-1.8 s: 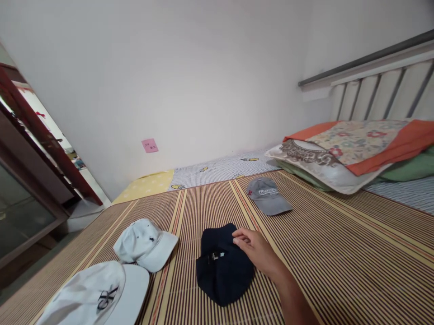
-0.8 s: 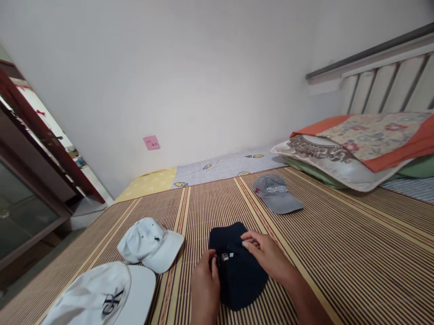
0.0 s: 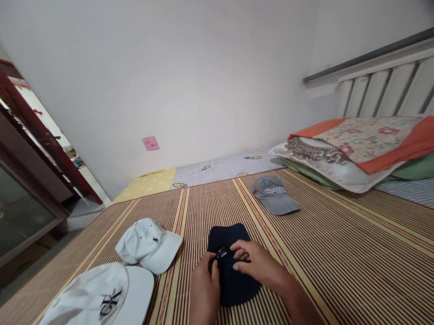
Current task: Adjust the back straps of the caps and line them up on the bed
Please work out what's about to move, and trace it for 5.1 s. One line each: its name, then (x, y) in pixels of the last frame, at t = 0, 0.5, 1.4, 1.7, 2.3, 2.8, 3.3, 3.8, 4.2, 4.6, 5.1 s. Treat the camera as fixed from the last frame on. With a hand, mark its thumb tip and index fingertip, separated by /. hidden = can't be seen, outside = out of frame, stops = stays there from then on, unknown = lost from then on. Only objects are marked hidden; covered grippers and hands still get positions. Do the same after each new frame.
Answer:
left hand: (214, 258)/(219, 258) (219, 257)/(219, 263) (218, 258)/(217, 263) (219, 258)/(217, 266) (218, 256)/(218, 264) (219, 258)/(216, 264) (223, 263)/(223, 264) (224, 265)/(224, 266) (224, 264)/(223, 267) (223, 263)/(224, 269) (227, 268)/(226, 275)
right hand: (237, 266)/(229, 252) (246, 254)/(236, 236) (254, 253)/(247, 238) (258, 244)/(254, 229) (249, 242)/(244, 247) (246, 251)/(244, 247) (247, 239)/(245, 244) (235, 255)/(236, 260) (235, 261)/(237, 267) (236, 264)/(237, 272) (240, 270)/(239, 278)

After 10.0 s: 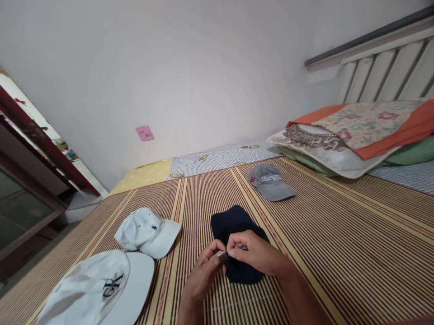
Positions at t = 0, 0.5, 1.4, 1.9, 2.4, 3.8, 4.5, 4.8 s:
left hand: (223, 252)/(224, 256) (222, 248)/(224, 258) (225, 244)/(225, 254) (226, 245)/(225, 255) (228, 247)/(226, 253) (216, 246)/(215, 257) (215, 245)/(215, 254) (220, 245)/(217, 256)
right hand: (231, 253)/(232, 258) (230, 252)/(230, 254) (245, 251)/(242, 252) (244, 253)/(240, 257) (241, 250)/(237, 255) (243, 237)/(239, 241) (240, 254)/(239, 255) (238, 250)/(239, 256)

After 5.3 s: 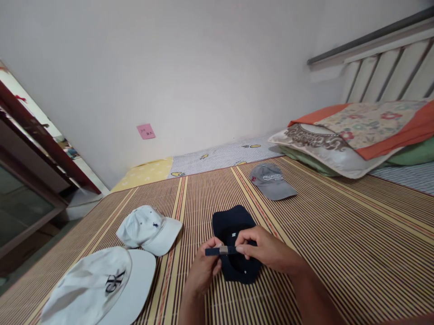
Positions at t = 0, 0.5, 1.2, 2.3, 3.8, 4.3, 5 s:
left hand: (223, 242)/(221, 253) (225, 245)/(225, 248) (226, 253)/(224, 246) (231, 252)/(227, 243) (229, 251)/(225, 242) (229, 248)/(224, 245) (225, 245)/(220, 244)
right hand: (240, 248)/(239, 256) (237, 247)/(233, 250) (238, 245)/(239, 252) (238, 241)/(240, 249) (238, 242)/(242, 251) (238, 243)/(242, 252) (254, 242)/(254, 243)

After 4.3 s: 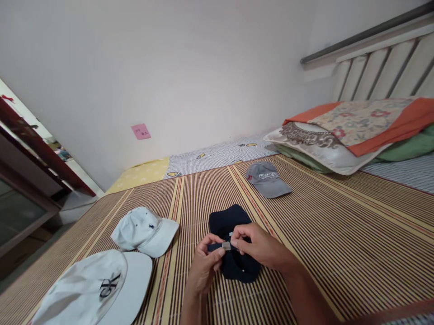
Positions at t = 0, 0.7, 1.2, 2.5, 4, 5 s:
left hand: (226, 248)/(221, 245) (221, 245)/(216, 243) (221, 243)/(217, 242) (217, 243)/(215, 237) (208, 241)/(204, 254) (198, 234)/(210, 240)
right hand: (234, 242)/(238, 251) (250, 240)/(250, 242) (249, 232)/(251, 237) (249, 230)/(250, 235) (248, 218)/(248, 229) (248, 216)/(240, 224)

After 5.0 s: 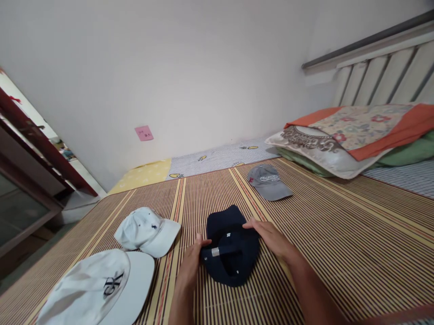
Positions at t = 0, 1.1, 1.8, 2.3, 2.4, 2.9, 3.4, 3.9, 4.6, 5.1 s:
navy baseball cap: (231, 246) (231, 254) (228, 243) (228, 247) (233, 248) (240, 251) (238, 252) stops
left hand: (200, 234)/(212, 241) (213, 262)/(217, 248) (197, 243)/(203, 239) (197, 235)/(202, 225) (201, 236)/(207, 226) (193, 244)/(216, 235) (201, 238)/(230, 229) (202, 236)/(229, 227) (192, 238)/(208, 223) (197, 236)/(209, 225)
right hand: (249, 218)/(242, 225) (248, 234)/(241, 234) (251, 225)/(241, 223) (255, 220)/(245, 215) (261, 215)/(245, 215) (263, 209)/(232, 219) (262, 210)/(234, 219) (269, 211)/(236, 214) (253, 215)/(235, 215) (257, 214)/(238, 214)

